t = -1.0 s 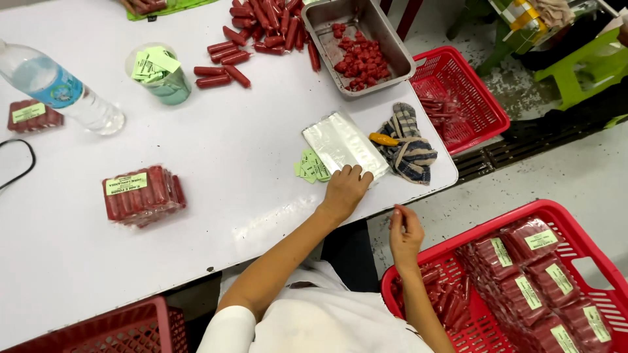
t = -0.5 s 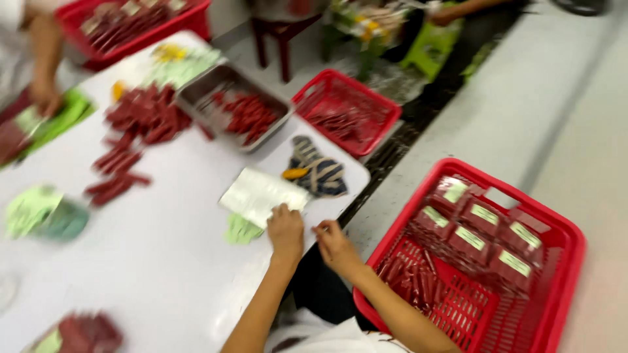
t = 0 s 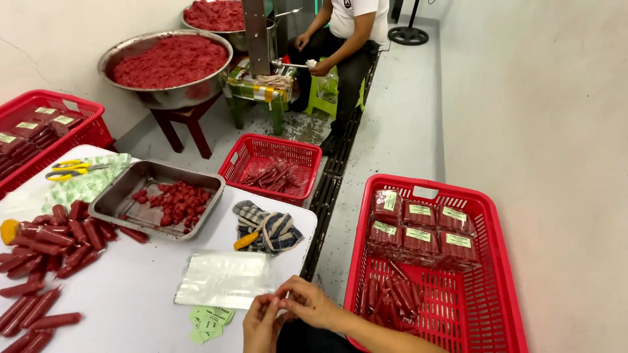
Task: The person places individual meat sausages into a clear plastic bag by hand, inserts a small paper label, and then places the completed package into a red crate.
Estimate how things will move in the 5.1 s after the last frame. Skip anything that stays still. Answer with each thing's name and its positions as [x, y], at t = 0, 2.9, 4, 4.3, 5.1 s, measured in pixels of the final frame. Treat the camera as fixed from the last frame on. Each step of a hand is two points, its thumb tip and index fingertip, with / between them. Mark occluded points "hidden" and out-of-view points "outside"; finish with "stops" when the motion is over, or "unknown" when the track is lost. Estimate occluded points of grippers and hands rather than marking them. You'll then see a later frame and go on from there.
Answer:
bunch of red sausages: hidden hidden hidden [381, 277] outside
left hand: [274, 298]/[273, 299] [263, 319]/[262, 317] outside outside outside
right hand: [280, 304]/[275, 295] [386, 283]/[389, 274] [391, 276]/[393, 271] [382, 271]/[377, 266] [219, 340]/[206, 344]

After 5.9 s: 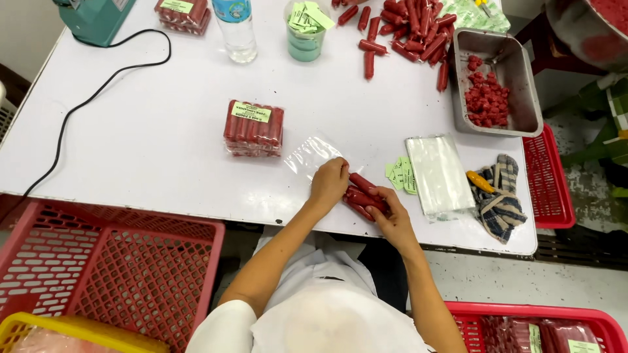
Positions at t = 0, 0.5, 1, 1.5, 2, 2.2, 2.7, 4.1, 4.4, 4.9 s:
clear plastic bag: [319, 162] [336, 167] [346, 186] [364, 204] [365, 199] [359, 196] [352, 199] [348, 194] [339, 188] [341, 183]
bunch of red sausages: [363, 196] [361, 178] [350, 193] [360, 203] [358, 199] [352, 195] [339, 193] [348, 196] [341, 187] [339, 180]
left hand: [346, 167]/[347, 169] [362, 187]/[365, 184] [380, 201]/[383, 198] [350, 194]/[348, 188] [347, 190]/[347, 185] [349, 191]/[341, 186] [340, 189]/[335, 183] [336, 191]/[337, 175] [371, 234]/[367, 203] [357, 208]/[359, 195]
right hand: [367, 206]/[372, 188] [364, 191]/[378, 179] [377, 216]/[372, 201] [377, 222]/[378, 198] [372, 213]/[363, 205] [373, 216]/[356, 196] [484, 334]/[487, 327] [359, 210]/[360, 202] [374, 237]/[382, 237] [367, 207]/[367, 193]

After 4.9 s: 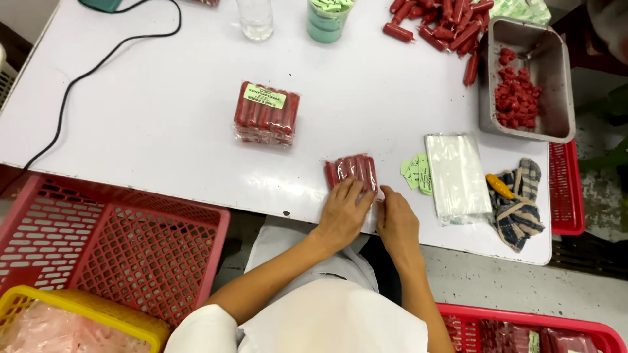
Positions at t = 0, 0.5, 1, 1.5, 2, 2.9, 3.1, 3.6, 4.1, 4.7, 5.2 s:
clear plastic bag: [353, 177] [367, 180] [359, 179] [353, 172] [355, 169] [354, 174] [354, 174] [349, 170] [354, 189] [364, 190] [360, 197]
bunch of red sausages: [351, 174] [366, 175] [359, 175] [353, 168] [352, 164] [350, 167] [350, 167] [350, 167] [352, 188] [361, 190] [348, 192]
small green paper label: hidden hidden hidden hidden [422, 180] [405, 199] [402, 217] [359, 226] [363, 199] [369, 193] [363, 193]
left hand: [368, 204]/[372, 191] [382, 193]/[383, 189] [337, 210]/[343, 213] [358, 195]/[363, 189] [360, 201]/[366, 192] [401, 214]/[397, 189] [394, 220]/[397, 195] [358, 206]/[358, 208] [375, 227]/[381, 225] [353, 208]/[352, 200] [398, 204]/[399, 199]
right hand: [379, 204]/[380, 189] [384, 219]/[383, 213] [343, 187]/[359, 166] [361, 187]/[364, 166] [418, 197]/[426, 183] [415, 219]/[411, 212] [402, 223]/[404, 215] [363, 222]/[361, 231] [370, 203]/[371, 219] [376, 206]/[373, 201] [374, 240]/[366, 233]

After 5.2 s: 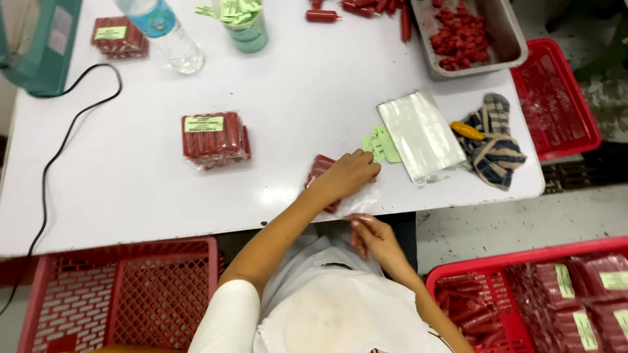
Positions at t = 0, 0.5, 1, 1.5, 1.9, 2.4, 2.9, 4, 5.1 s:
clear plastic bag: [332, 184] [320, 174] [324, 188] [325, 178] [292, 173] [215, 130] [182, 126] [137, 126] [137, 126]
bunch of red sausages: [324, 182] [323, 178] [326, 188] [327, 178] [296, 173] [219, 131] [184, 127] [137, 128] [137, 128]
small green paper label: [328, 181] [319, 183] [306, 179] [294, 174] [284, 171] [204, 121] [167, 119] hidden hidden
stack of labeled sausage packages: [215, 139] [215, 139] [215, 139] [215, 139] [215, 139] [215, 139] [190, 148] [154, 143] [154, 143]
left hand: [371, 179]/[372, 174] [316, 170]/[311, 161] [310, 183]/[307, 184] [304, 184]/[310, 172] [268, 176]/[258, 155] [176, 120]/[175, 113] [147, 135]/[153, 130] [431, 172]/[447, 157] [446, 174]/[445, 179]
right hand: [357, 222]/[348, 217] [327, 166]/[332, 144] [324, 196]/[321, 189] [323, 188]/[323, 169] [300, 179]/[303, 144] [224, 118]/[234, 108] [167, 124]/[187, 116] [452, 260]/[450, 247] [447, 322]/[443, 293]

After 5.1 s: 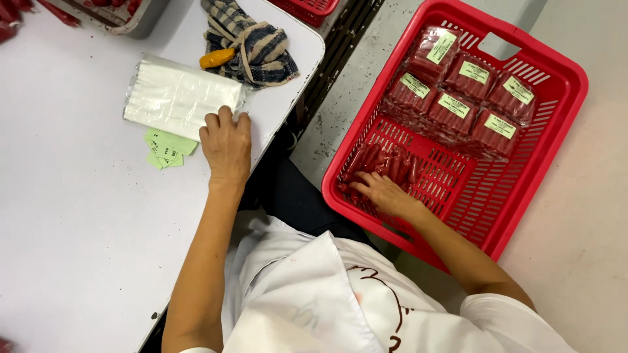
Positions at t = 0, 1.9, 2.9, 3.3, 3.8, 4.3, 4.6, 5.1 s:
clear plastic bag: [185, 98] [65, 140] [111, 256] [101, 268] [73, 264] [115, 254] [138, 236] [140, 231]
bunch of red sausages: hidden hidden [160, 218] [133, 250] [130, 234] [121, 247] [139, 239] [131, 237]
left hand: [235, 118]/[238, 123] [77, 158]/[83, 153] [141, 233]/[142, 232] [112, 243]/[121, 234] [106, 250]/[103, 243] [141, 232]/[141, 228] [176, 227]/[178, 222] [129, 250]/[118, 247]
right hand: [376, 201]/[354, 185] [427, 178]/[428, 165] [159, 195]/[152, 193] [149, 255]/[138, 243] [134, 240]/[130, 222] [158, 247]/[143, 235] [189, 234]/[183, 229] [150, 234]/[136, 221]

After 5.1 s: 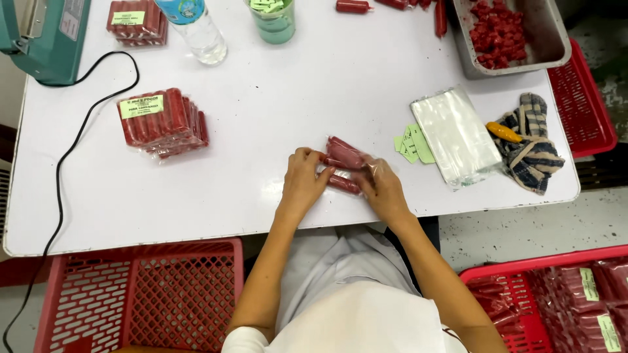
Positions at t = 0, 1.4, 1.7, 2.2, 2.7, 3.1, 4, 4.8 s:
clear plastic bag: [347, 167] [349, 177] [357, 178] [364, 177] [350, 173] [348, 174] [339, 169] [333, 168]
bunch of red sausages: [343, 165] [342, 171] [351, 173] [353, 172] [346, 173] [344, 174] [336, 161] [329, 162]
single red sausage: hidden hidden [487, 289] [541, 293] [356, 173] [345, 170] [337, 159] [330, 160]
left hand: [333, 170]/[325, 161] [335, 165]/[326, 163] [343, 163]/[336, 162] [334, 160]/[334, 153] [334, 175]/[329, 158] [333, 176]/[328, 155] [330, 203]/[332, 194] [355, 185]/[354, 178]
right hand: [355, 176]/[361, 161] [469, 242]/[460, 233] [482, 281]/[491, 277] [517, 278]/[525, 279] [364, 187]/[366, 172] [365, 185]/[364, 176] [341, 191]/[343, 159] [368, 182]/[361, 159]

